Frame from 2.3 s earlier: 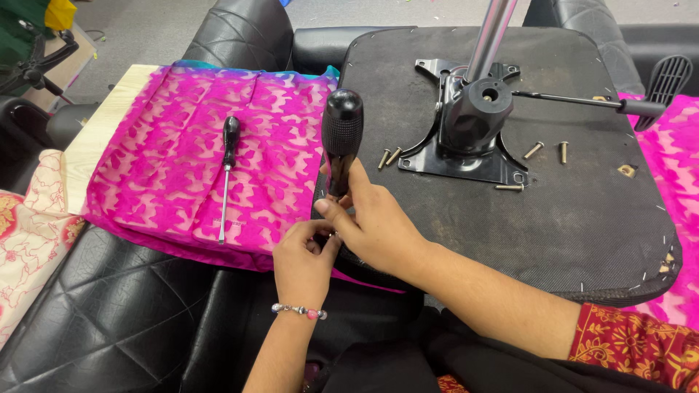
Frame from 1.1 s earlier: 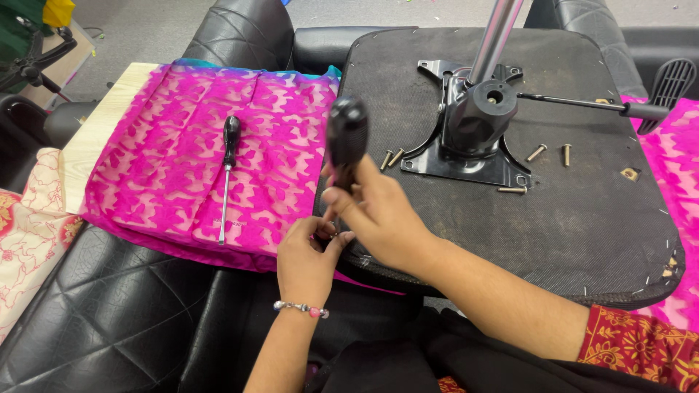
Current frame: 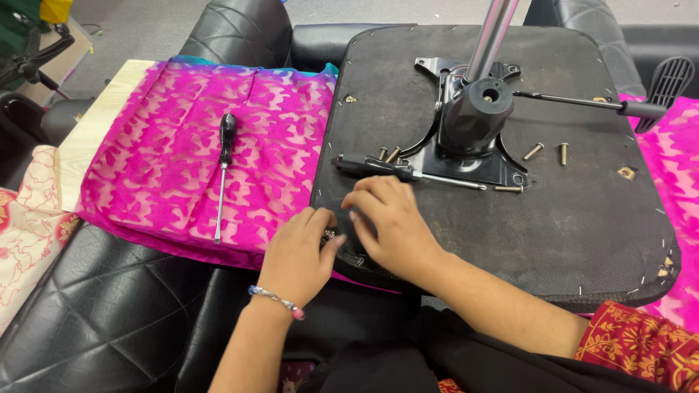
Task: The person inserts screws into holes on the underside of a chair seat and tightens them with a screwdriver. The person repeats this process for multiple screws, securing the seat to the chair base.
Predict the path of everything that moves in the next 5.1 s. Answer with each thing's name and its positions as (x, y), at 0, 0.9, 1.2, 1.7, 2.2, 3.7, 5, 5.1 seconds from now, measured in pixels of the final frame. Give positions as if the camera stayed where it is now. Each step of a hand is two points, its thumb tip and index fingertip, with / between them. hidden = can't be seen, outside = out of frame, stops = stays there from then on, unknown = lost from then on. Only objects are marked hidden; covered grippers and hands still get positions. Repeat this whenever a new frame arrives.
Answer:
left hand: (341, 237)/(329, 227) (346, 234)/(328, 214) (311, 229)/(304, 216) (317, 239)/(297, 210) (317, 240)/(296, 202) (324, 244)/(314, 211) (329, 240)/(332, 234) (332, 242)/(325, 234)
right hand: (354, 217)/(349, 205) (343, 248)/(335, 213) (320, 247)/(333, 233) (319, 241)/(331, 220) (318, 243)/(334, 227) (328, 246)/(320, 231) (360, 202)/(359, 199) (360, 202)/(358, 200)

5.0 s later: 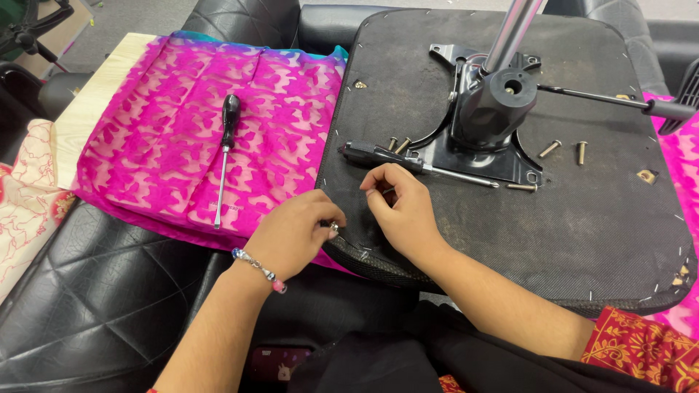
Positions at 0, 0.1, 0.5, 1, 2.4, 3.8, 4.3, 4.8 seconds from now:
left hand: (336, 230)/(340, 223) (340, 231)/(332, 223) (353, 231)/(338, 211) (346, 221)/(328, 222) (345, 231)/(331, 225) (341, 227)/(342, 213) (354, 237)/(343, 219) (354, 224)/(327, 224)

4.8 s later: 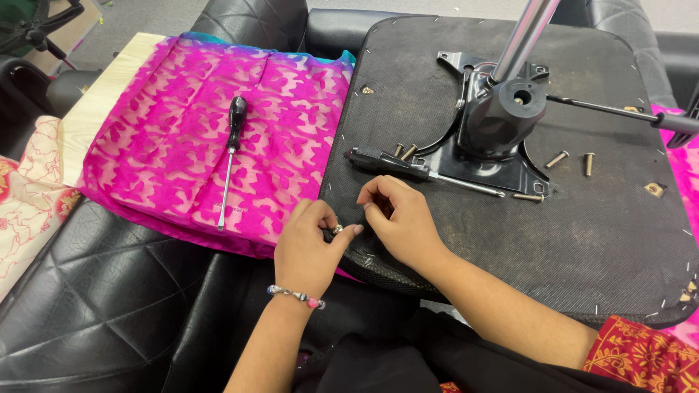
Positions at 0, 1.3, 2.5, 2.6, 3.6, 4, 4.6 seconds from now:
left hand: (357, 230)/(330, 229) (344, 235)/(348, 215) (354, 231)/(336, 218) (355, 235)/(340, 214) (343, 237)/(349, 222) (347, 230)/(338, 226) (341, 231)/(329, 202)

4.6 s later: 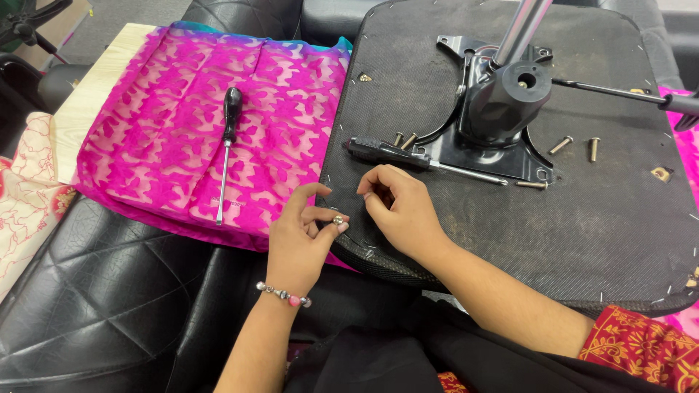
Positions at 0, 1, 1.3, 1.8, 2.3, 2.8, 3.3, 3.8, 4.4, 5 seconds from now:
left hand: (340, 226)/(328, 196) (342, 229)/(347, 218) (354, 222)/(341, 213) (342, 228)/(348, 222) (354, 219)/(334, 222) (346, 227)/(336, 192) (355, 221)/(341, 204) (346, 226)/(337, 194) (345, 231)/(330, 219) (352, 236)/(339, 203)
right hand: (366, 194)/(366, 190) (368, 194)/(367, 191) (368, 193)/(367, 191) (368, 194)/(367, 190) (368, 194)/(367, 190) (369, 193)/(368, 190) (362, 200)/(362, 193) (323, 228)/(348, 222) (337, 231)/(320, 223) (341, 233)/(335, 226)

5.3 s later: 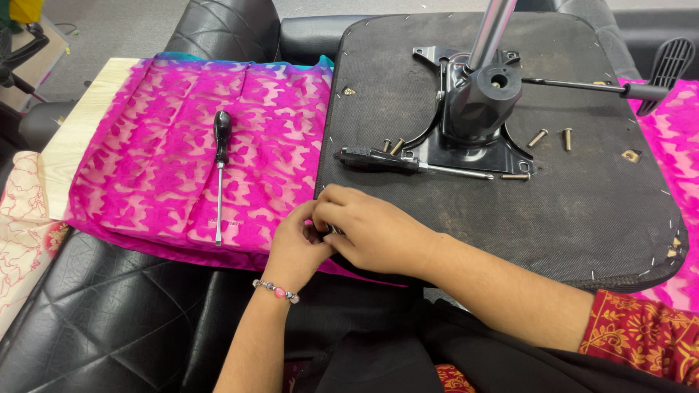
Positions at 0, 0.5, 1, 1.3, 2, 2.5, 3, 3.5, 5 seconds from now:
large black-handled Phillips screwdriver: (414, 165) (414, 165) (412, 165) (410, 168) (402, 95) (363, 66) (337, 81) (322, 98) (331, 101)
silver screw: (333, 229) (329, 220) (365, 204) (376, 195) (405, 177) stops
left hand: (341, 239)/(334, 213) (334, 227)/(334, 212) (354, 199)/(348, 199) (372, 190)/(366, 179) (360, 169)/(344, 148) (356, 154)/(344, 142) (349, 151)/(338, 138) (345, 149)/(338, 145) (344, 149)/(341, 147)
right hand: (333, 239)/(326, 230) (334, 221)/(335, 212) (395, 179)/(393, 156) (404, 177)/(411, 160) (407, 101)/(390, 110) (354, 77)/(347, 70) (329, 101)/(327, 75) (318, 119)/(322, 97) (312, 109)/(323, 101)

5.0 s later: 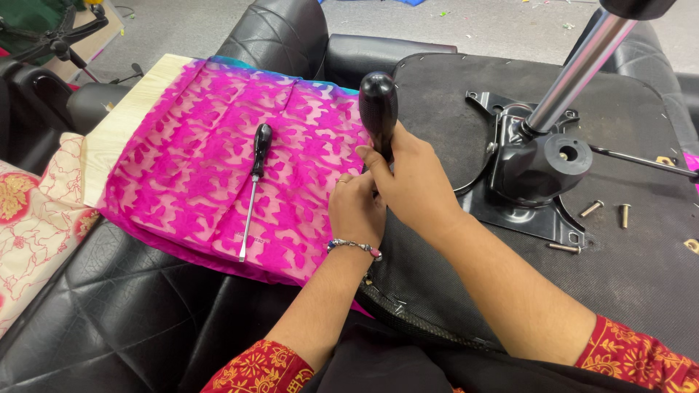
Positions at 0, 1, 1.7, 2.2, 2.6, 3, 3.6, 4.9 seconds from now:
large black-handled Phillips screwdriver: (381, 142) (368, 138) (386, 146) (388, 129) (391, 136) (389, 138) (392, 138) (371, 129)
right hand: (363, 151)/(373, 143) (366, 157)/(358, 143) (400, 141)/(373, 153) (405, 126)/(375, 133) (409, 135)/(375, 146) (406, 134)/(376, 153) (408, 131)/(386, 165) (384, 124)/(369, 136)

